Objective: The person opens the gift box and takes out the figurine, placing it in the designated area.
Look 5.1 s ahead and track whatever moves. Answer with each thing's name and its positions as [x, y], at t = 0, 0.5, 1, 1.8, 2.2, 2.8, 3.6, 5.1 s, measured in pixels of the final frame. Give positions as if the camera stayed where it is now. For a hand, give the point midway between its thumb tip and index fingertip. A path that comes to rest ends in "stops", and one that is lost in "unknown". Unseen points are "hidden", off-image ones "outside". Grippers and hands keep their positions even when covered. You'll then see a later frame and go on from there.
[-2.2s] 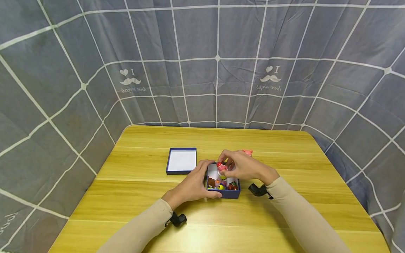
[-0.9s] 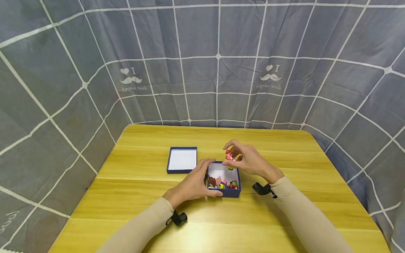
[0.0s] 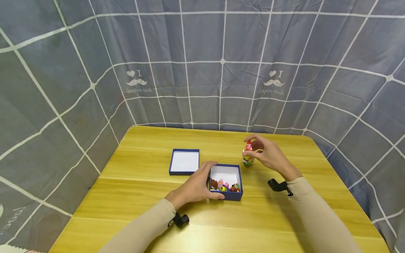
pink and white figurine with red hat: [248, 149] [260, 148] [265, 152] [266, 158] stops
right hand: [243, 148] [258, 146] [262, 152] [260, 157] [260, 158] [260, 156] [246, 159] [228, 189]

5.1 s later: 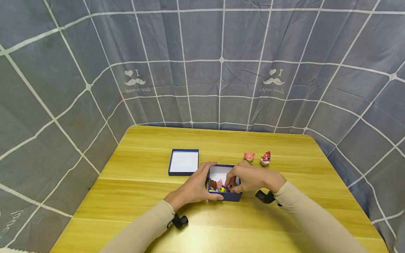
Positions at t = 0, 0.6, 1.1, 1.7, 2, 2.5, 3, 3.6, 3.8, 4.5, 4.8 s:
dark red and green figurine: [231, 188] [230, 185] [230, 184] [229, 181] [229, 181] [230, 178] [229, 178] stops
right hand: [227, 190] [225, 186] [223, 181] [224, 187] [224, 186] [222, 184] stops

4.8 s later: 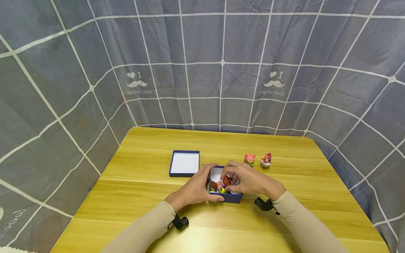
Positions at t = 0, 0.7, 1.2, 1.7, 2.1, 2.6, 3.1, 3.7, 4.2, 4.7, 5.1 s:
dark red and green figurine: [228, 181] [229, 179] [231, 177] [232, 174] [234, 173] [238, 170] [242, 169] [253, 165] [267, 164] [283, 162] [282, 161]
right hand: [222, 185] [221, 182] [222, 181] [226, 177] [229, 175] [233, 173] [236, 171] [247, 165] [262, 165] [279, 161] [279, 160]

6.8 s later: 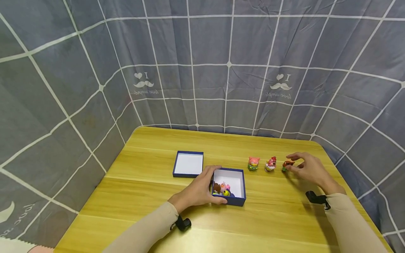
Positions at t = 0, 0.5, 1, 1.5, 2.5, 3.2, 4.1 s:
yellow and blue figurine: [228, 193] [228, 193] [228, 193] [228, 193] [228, 193] [227, 192] [228, 185]
right hand: [285, 163] [286, 157] [269, 158] [247, 167] [227, 186] [222, 190] [222, 187]

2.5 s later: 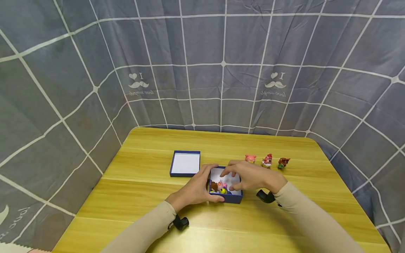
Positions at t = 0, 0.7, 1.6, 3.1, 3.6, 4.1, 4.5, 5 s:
yellow and blue figurine: [225, 191] [224, 190] [225, 183] [228, 179] [229, 176] [234, 172] [242, 168] [249, 168]
right hand: [223, 184] [219, 188] [219, 186] [223, 181] [228, 176] [231, 171] [241, 168] [248, 168]

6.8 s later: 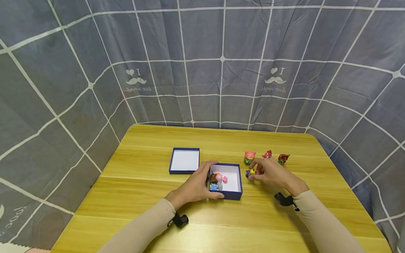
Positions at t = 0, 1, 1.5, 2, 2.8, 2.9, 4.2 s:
right hand: [247, 175] [247, 170] [241, 170] [233, 171] [218, 178] [218, 180] [217, 189]

